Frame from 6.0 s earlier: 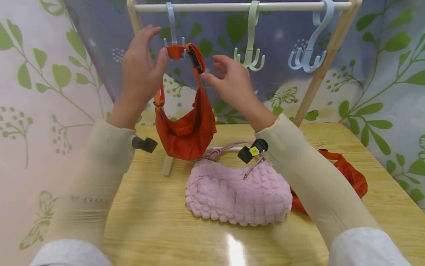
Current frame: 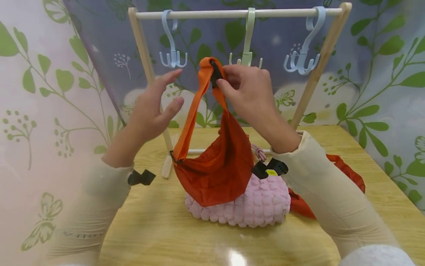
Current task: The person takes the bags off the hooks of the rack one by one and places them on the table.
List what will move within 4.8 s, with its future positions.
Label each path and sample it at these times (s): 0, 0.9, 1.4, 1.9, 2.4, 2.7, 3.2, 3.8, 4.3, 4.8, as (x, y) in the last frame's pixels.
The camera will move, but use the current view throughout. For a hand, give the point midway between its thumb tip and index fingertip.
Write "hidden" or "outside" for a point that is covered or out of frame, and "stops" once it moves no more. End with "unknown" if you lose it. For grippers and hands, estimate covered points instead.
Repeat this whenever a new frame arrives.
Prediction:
red-orange crescent bag with orange strap: (214, 176) (212, 178) (195, 182) (174, 190) (166, 196) (158, 197) (157, 194) (158, 186) stops
left hand: (184, 87) (192, 128) (168, 123) (144, 123) (135, 134) (128, 138) (134, 143) (138, 153) (144, 159) unknown
right hand: (218, 79) (216, 85) (216, 94) (207, 114) (195, 123) (183, 125) (176, 127) (183, 142) (182, 147) (175, 145)

